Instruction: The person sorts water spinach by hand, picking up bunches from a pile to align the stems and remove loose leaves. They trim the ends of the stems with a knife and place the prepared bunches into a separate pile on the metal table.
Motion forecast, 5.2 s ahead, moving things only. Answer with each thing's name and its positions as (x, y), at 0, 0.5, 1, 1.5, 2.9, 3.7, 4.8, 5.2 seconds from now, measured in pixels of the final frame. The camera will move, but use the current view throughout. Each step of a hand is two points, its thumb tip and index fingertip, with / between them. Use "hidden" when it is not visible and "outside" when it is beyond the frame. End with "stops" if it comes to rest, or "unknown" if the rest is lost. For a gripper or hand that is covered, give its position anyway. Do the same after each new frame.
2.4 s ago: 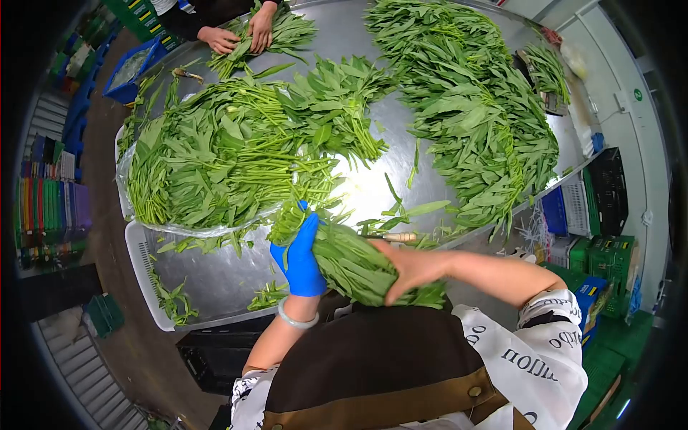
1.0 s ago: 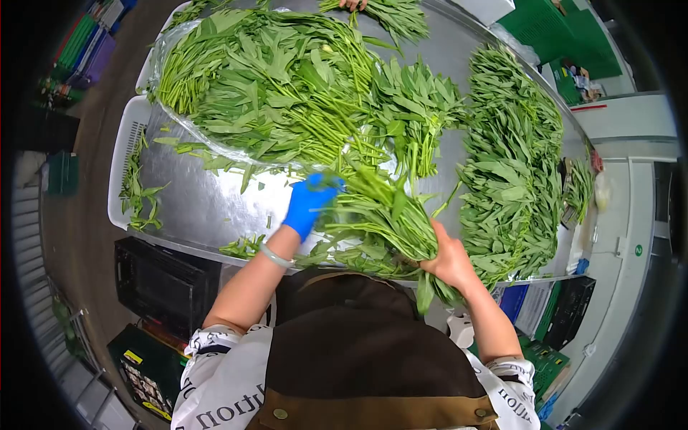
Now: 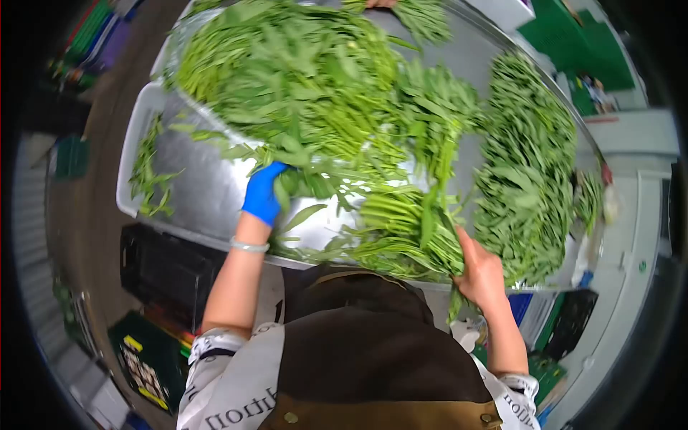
bunch of water spinach: (417, 231) (403, 244) (398, 240) (408, 232) (427, 246) (437, 247) (450, 249) (447, 253)
left hand: (292, 160)/(305, 151) (330, 176)/(335, 149) (366, 199)/(374, 172) (386, 222)/(393, 187) (376, 181)/(383, 177) (329, 117)/(336, 113) (385, 174)/(380, 152) (358, 140)/(365, 140)
right hand: (461, 278)/(460, 227) (452, 276)/(445, 235) (446, 280)/(444, 234) (436, 278)/(446, 233) (443, 292)/(438, 255) (451, 300)/(444, 260) (460, 301)/(447, 267) (463, 312)/(444, 271)

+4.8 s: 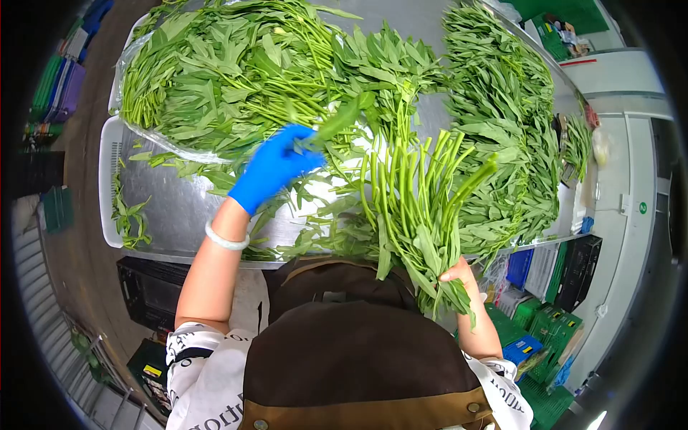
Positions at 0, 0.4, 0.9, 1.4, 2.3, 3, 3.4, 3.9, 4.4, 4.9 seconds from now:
bunch of water spinach: (421, 224) (418, 229) (386, 240) (382, 236) (374, 226) (375, 219) (369, 225) (367, 221) (371, 220) (366, 224)
left hand: (321, 160)/(316, 136) (290, 130)/(300, 128) (298, 124)/(303, 103) (334, 207)/(341, 190) (345, 211)/(355, 183) (263, 167)/(260, 154) (345, 215)/(346, 207) (309, 195)/(314, 172) (343, 202)/(350, 194) (332, 211)/(340, 194)
right hand: (440, 280)/(423, 243) (445, 293)/(419, 249) (422, 298)/(408, 251) (416, 280)/(414, 229) (409, 270)/(413, 222) (417, 263)/(419, 218) (414, 257)/(402, 219) (418, 260)/(411, 215) (418, 256)/(410, 214) (418, 254)/(404, 219)

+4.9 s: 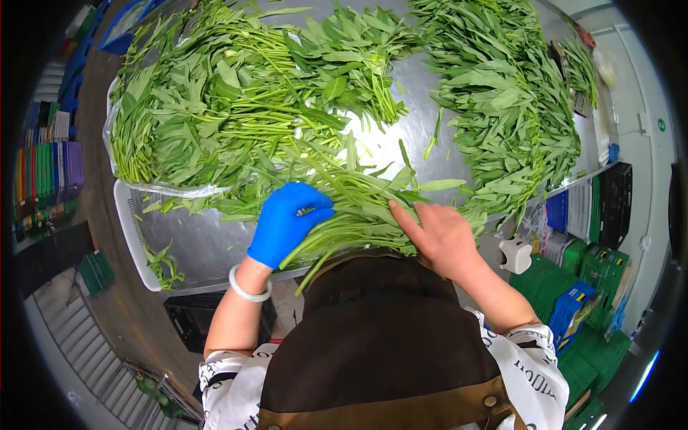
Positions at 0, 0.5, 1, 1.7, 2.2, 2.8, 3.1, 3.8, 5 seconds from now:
bunch of water spinach: (360, 217) (359, 215) (364, 215) (382, 207) (381, 207) (377, 209) (394, 198) (369, 200) (347, 209)
left hand: (323, 213)/(325, 195) (290, 187)/(288, 155) (247, 173)/(243, 157) (307, 187)/(312, 178) (337, 195)/(329, 186) (299, 165)/(301, 155) (242, 159)/(243, 151) (338, 179)/(354, 162) (331, 179)/(330, 127)
right hand: (425, 235)/(397, 203) (423, 245)/(406, 197) (408, 262)/(403, 209) (418, 253)/(418, 203) (413, 251)/(414, 200) (410, 256)/(409, 201) (421, 253)/(411, 204) (392, 251)/(393, 201) (378, 228)/(379, 216)

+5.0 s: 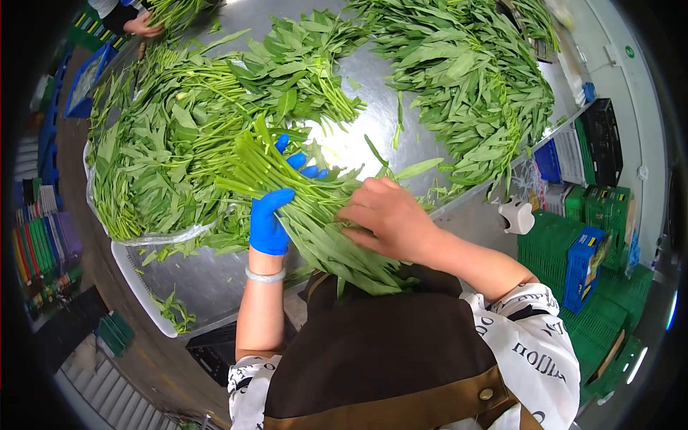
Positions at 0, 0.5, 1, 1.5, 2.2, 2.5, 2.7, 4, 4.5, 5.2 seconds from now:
bunch of water spinach: (317, 220) (325, 220) (328, 215) (336, 227) (316, 228) (342, 216) (295, 203) (325, 177) (327, 177) (418, 86)
left hand: (291, 196)/(283, 144) (306, 196)/(292, 145) (310, 182)/(305, 148) (320, 191)/(316, 168) (282, 222)/(274, 167) (329, 221)/(331, 191) (361, 238)/(364, 226) (327, 221)/(329, 217) (323, 217)/(331, 209) (266, 200)/(271, 176)
right hand: (352, 231)/(349, 219) (370, 208)/(372, 199) (349, 217)/(350, 206) (430, 146)/(408, 144) (366, 258)/(366, 243) (383, 211)/(398, 166) (366, 259)/(353, 190) (345, 227)/(338, 214) (350, 220)/(349, 213) (410, 136)/(400, 134)

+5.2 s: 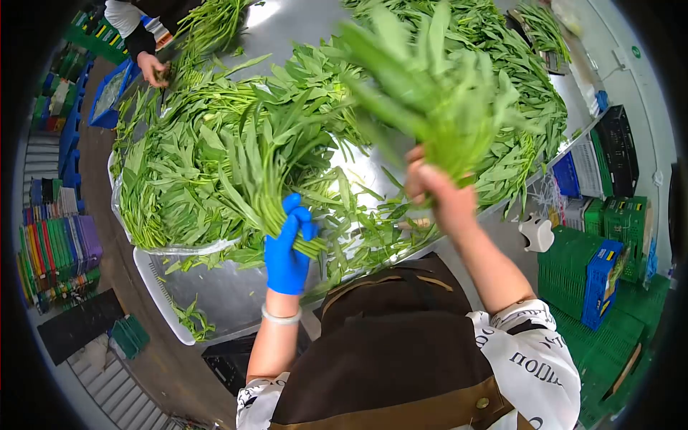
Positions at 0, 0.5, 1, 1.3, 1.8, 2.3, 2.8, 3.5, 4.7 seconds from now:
bunch of water spinach: (430, 113) (327, 192) (313, 175) (378, 160) (430, 99) outside (417, 15) (405, 7) (405, 7)
left hand: (290, 219)/(295, 198) (356, 237)/(356, 223) (359, 230)/(355, 219) (383, 231)/(379, 210) (366, 233)/(365, 203) (364, 213)/(361, 199) (364, 212)/(360, 201) (364, 210)/(359, 200) (363, 206)/(360, 201)
right hand: (420, 162)/(413, 160) (350, 258)/(349, 238) (368, 243)/(372, 206) (369, 209)/(368, 193) (492, 102)/(480, 75) outside (473, 33)/(470, 25) (497, 50)/(495, 51) (484, 56)/(483, 57)

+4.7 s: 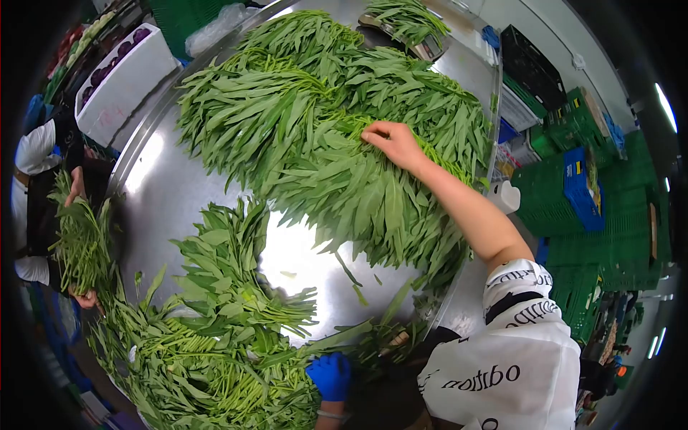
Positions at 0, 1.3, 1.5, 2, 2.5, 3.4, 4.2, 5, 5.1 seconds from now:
small loose bunch of water spinach: (234, 269) (234, 269) (234, 269) (265, 275) stops
leafy bunch of water spinach: hidden hidden hidden hidden (231, 429) outside outside outside outside
left hand: (343, 358)/(338, 357) (344, 360)/(338, 356) (343, 361)/(338, 358) (297, 402)/(288, 400) (312, 428)/(303, 428) outside/(275, 421) outside/(299, 428) outside outside
right hand: (365, 138)/(365, 136) (323, 289)/(311, 283) (292, 333)/(274, 292) (319, 306)/(307, 281) (246, 414)/(217, 404) outside/(267, 428) outside outside outside

